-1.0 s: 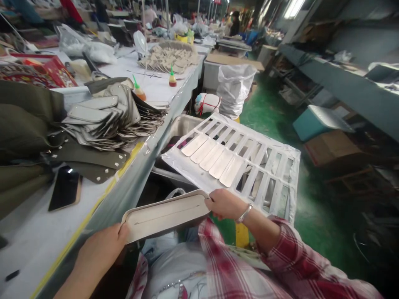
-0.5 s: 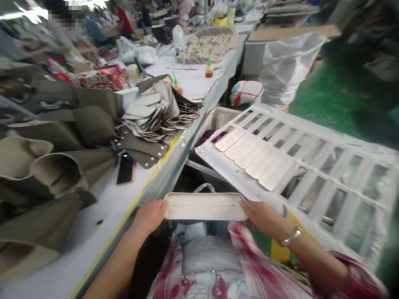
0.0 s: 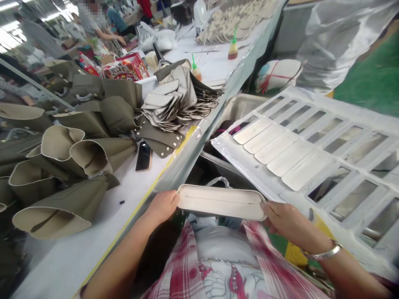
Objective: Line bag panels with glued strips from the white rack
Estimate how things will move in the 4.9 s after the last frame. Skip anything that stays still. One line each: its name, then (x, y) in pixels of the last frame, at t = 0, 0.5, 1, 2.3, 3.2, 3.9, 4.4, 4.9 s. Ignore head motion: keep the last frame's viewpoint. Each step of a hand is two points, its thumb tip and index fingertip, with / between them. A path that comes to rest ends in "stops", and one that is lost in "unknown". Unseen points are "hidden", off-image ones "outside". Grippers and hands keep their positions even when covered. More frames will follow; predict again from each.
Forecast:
olive bag with cream base strip: (221, 203) (221, 203) (212, 205) (208, 203) (209, 201) (216, 202) (219, 209) (228, 212)
left hand: (179, 195)/(175, 204) (177, 190)/(176, 204) (184, 197)/(174, 206) (248, 226)/(252, 216) (257, 240)/(257, 210) (182, 195)/(175, 198) (240, 198)/(249, 199) (232, 202)/(244, 198)

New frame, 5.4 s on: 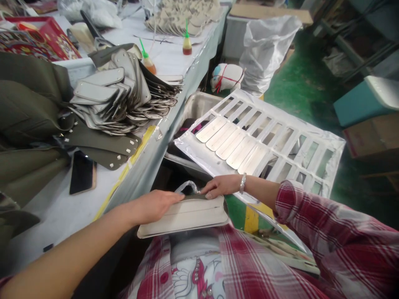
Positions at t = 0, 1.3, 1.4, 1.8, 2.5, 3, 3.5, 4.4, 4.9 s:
olive bag with cream base strip: (184, 216) (183, 214) (190, 215) (173, 220) (169, 217) (184, 210) (180, 207) (170, 209) (172, 208)
left hand: (174, 205)/(190, 199) (156, 216)/(168, 206) (178, 225)/(186, 213) (205, 230)/(204, 230) (203, 221)/(201, 223) (188, 219)/(186, 217) (175, 216)/(172, 222) (143, 224)/(142, 227) (129, 224)/(130, 216)
right hand: (206, 199)/(198, 196) (196, 198)/(186, 192) (208, 202)/(198, 191) (223, 228)/(222, 228) (218, 217)/(222, 237) (204, 214)/(196, 231) (190, 213)/(182, 230) (162, 217)/(151, 239) (137, 222)/(127, 242)

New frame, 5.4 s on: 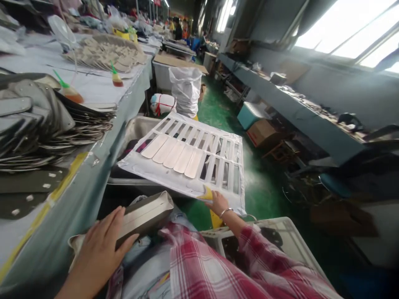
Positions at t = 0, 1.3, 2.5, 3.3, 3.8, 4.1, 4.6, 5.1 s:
olive bag with cream base strip: hidden (118, 224) (127, 219) (133, 220) (138, 222) (138, 229) (120, 227) (114, 226)
yellow plastic scraper tool: (208, 195) (223, 179) (177, 200) (177, 199) (203, 199) (198, 216) (181, 214) (179, 218)
right hand: (205, 203)/(207, 196) (226, 171)/(221, 176) (157, 180)/(166, 186) (155, 188)/(162, 192) (195, 183)/(195, 193) (198, 206)/(193, 206) (178, 207)/(181, 205) (173, 207)/(175, 206)

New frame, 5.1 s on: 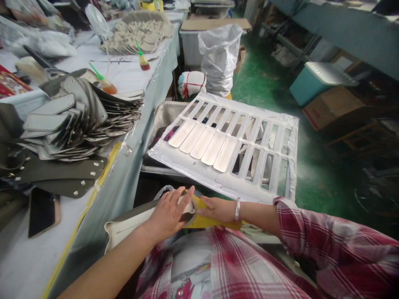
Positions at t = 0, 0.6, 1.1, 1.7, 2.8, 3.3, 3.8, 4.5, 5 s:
olive bag with cream base strip: (137, 226) (135, 222) (136, 223) (138, 221) (140, 225) (140, 227) (131, 232) (148, 224) hidden
yellow plastic scraper tool: (206, 217) (199, 221) (198, 226) (198, 220) (210, 174) (207, 169) (166, 189) (114, 214) (108, 216)
left hand: (183, 217)/(193, 188) (177, 218)/(189, 188) (187, 233)/(190, 192) (187, 223)/(189, 189) (193, 219)/(187, 189) (194, 218)/(187, 190) (173, 228)/(166, 200) (84, 240)/(117, 221) unknown
right hand: (198, 213)/(200, 210) (193, 212)/(196, 212) (192, 218)/(195, 217) (195, 210)/(198, 214) (197, 172)/(196, 173) (195, 168)/(194, 171) unknown

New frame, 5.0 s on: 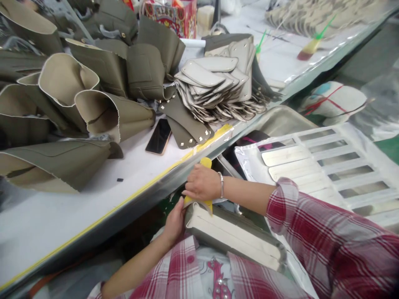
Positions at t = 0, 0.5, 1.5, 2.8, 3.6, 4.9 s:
olive bag with cream base strip: hidden hidden (214, 238) (233, 245) (241, 235) (247, 241)
yellow plastic scraper tool: (201, 193) (209, 202) outside (186, 266) (188, 244) (196, 260)
right hand: (183, 194)/(192, 189) (192, 197)/(200, 195) outside/(259, 297) (185, 250)/(183, 252) (194, 244)/(182, 242) (200, 244)/(196, 252)

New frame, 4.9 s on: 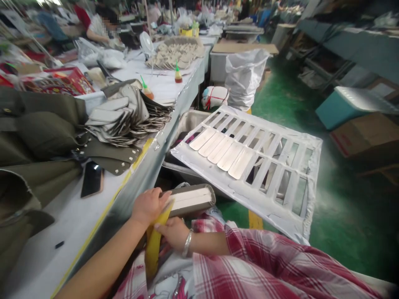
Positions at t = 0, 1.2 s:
olive bag with cream base strip: (187, 200) (167, 202)
yellow plastic scraper tool: (155, 239) (202, 156)
left hand: (167, 192)/(161, 195) (211, 207)/(204, 185)
right hand: (153, 226)/(152, 234) (194, 160)/(194, 163)

